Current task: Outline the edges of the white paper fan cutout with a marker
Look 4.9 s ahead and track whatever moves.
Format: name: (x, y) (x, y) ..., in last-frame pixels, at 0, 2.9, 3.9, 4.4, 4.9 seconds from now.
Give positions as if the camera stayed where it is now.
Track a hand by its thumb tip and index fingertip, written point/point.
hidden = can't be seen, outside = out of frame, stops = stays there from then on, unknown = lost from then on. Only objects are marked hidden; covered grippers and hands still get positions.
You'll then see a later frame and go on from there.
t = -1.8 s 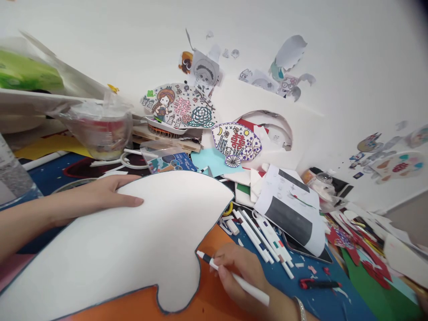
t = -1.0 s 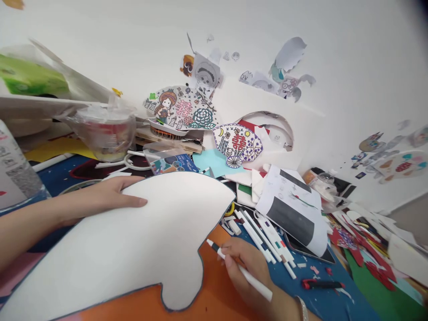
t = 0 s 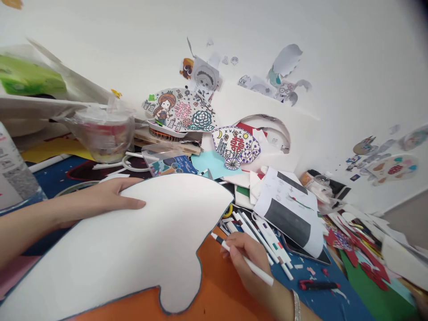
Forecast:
white paper fan cutout: (139, 241) (159, 275) (173, 273) (160, 283) (163, 281)
white marker with dark band: (242, 259) (179, 316) outside outside outside
left hand: (147, 205)/(154, 188) (162, 207)/(172, 215) (165, 210)/(171, 222) (164, 215)/(164, 227) (165, 214)/(166, 227)
right hand: (232, 246)/(225, 254) (164, 299)/(148, 293) unknown

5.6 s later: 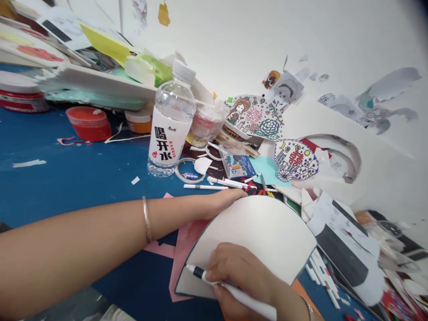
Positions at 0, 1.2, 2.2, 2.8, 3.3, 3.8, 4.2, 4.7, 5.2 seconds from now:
white paper fan cutout: (247, 239) (242, 246) (238, 245) (238, 240) (240, 239) (243, 237) stops
white marker with dark band: (231, 289) (243, 263) (255, 243) (256, 239) (263, 231) (265, 228) (267, 226) stops
left hand: (249, 199)/(251, 208) (245, 187)/(257, 202) (242, 186)/(253, 200) (240, 187)/(248, 201) (242, 187)/(252, 200) (246, 183)/(252, 201) (245, 185)/(250, 201) (245, 187)/(247, 200) (243, 183)/(251, 201)
right hand: (217, 280)/(207, 290) (232, 250)/(225, 250) (244, 232)/(238, 230) (247, 228)/(242, 227) (253, 217)/(248, 216) (254, 215)/(250, 215) (257, 213)/(253, 213) stops

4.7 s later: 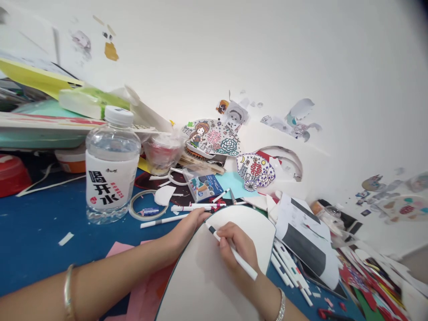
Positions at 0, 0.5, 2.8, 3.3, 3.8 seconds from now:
white marker with dark band: (231, 250) (231, 249) (233, 247) (236, 239) (241, 235)
right hand: (222, 239)/(217, 240) (223, 238)/(218, 238) (223, 235)/(218, 238) (228, 230)/(223, 233) (234, 221)/(229, 227)

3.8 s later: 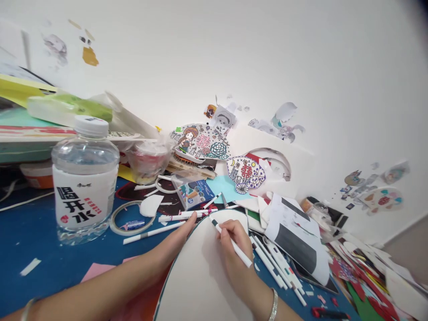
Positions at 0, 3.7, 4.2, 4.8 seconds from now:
white paper fan cutout: (204, 272) (209, 263) (225, 241) (223, 274)
white marker with dark band: (232, 243) (264, 222) (301, 264) outside
left hand: (200, 215)/(214, 240) (197, 199)/(210, 214) (191, 189)/(187, 186) outside/(195, 288)
right hand: (224, 228)/(219, 235) (250, 218)/(260, 214) (289, 242)/(297, 251) outside

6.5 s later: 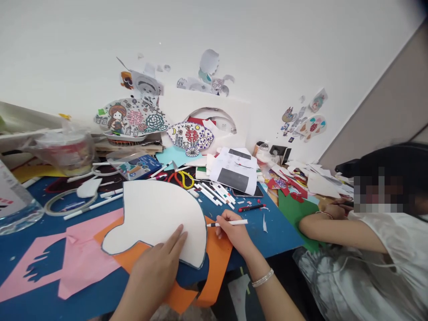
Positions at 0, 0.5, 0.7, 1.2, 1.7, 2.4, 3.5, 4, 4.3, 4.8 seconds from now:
white marker with dark band: (228, 223) (230, 224) (237, 223) (230, 231) (230, 231) (231, 238) (232, 249) (231, 253) (231, 256) (230, 262)
right hand: (216, 215)/(221, 226) (219, 215)/(224, 227) (224, 213)/(228, 226) (220, 221)/(224, 235) (220, 219)/(224, 234) (219, 224)/(226, 239) (219, 234)/(224, 251) (218, 238)/(224, 256) (219, 241)/(223, 258) (219, 246)/(223, 265)

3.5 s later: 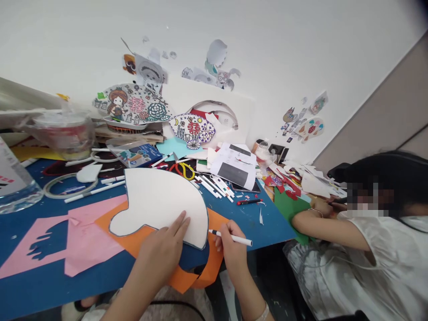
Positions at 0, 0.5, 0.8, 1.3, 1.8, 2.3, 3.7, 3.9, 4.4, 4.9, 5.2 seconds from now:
white paper fan cutout: (163, 203) (163, 204) (164, 204) (164, 204) (164, 204) (169, 203) (142, 175) (143, 177) (145, 177) (150, 183) (153, 187)
white marker with dark band: (231, 237) (231, 241) (231, 244) (230, 249) (236, 249) (225, 251) (222, 193) (219, 193) (163, 204) (157, 210) (159, 209)
left hand: (173, 235)/(188, 220) (172, 236)/(187, 220) (172, 236)/(188, 219) (172, 237)/(187, 220) (176, 232)/(185, 217) (133, 226)/(123, 203) (147, 216)/(134, 206) (141, 217)/(132, 202) (138, 215)/(132, 199) (149, 224)/(146, 207) (151, 230)/(147, 210)
right hand: (220, 223)/(224, 239) (219, 227)/(224, 243) (220, 229)/(223, 246) (220, 235)/(223, 252) (226, 233)/(223, 237) (215, 239)/(210, 231) (215, 188)/(219, 177) (215, 188)/(217, 177) (149, 200)/(138, 194) (141, 213)/(145, 219) (143, 212)/(145, 218)

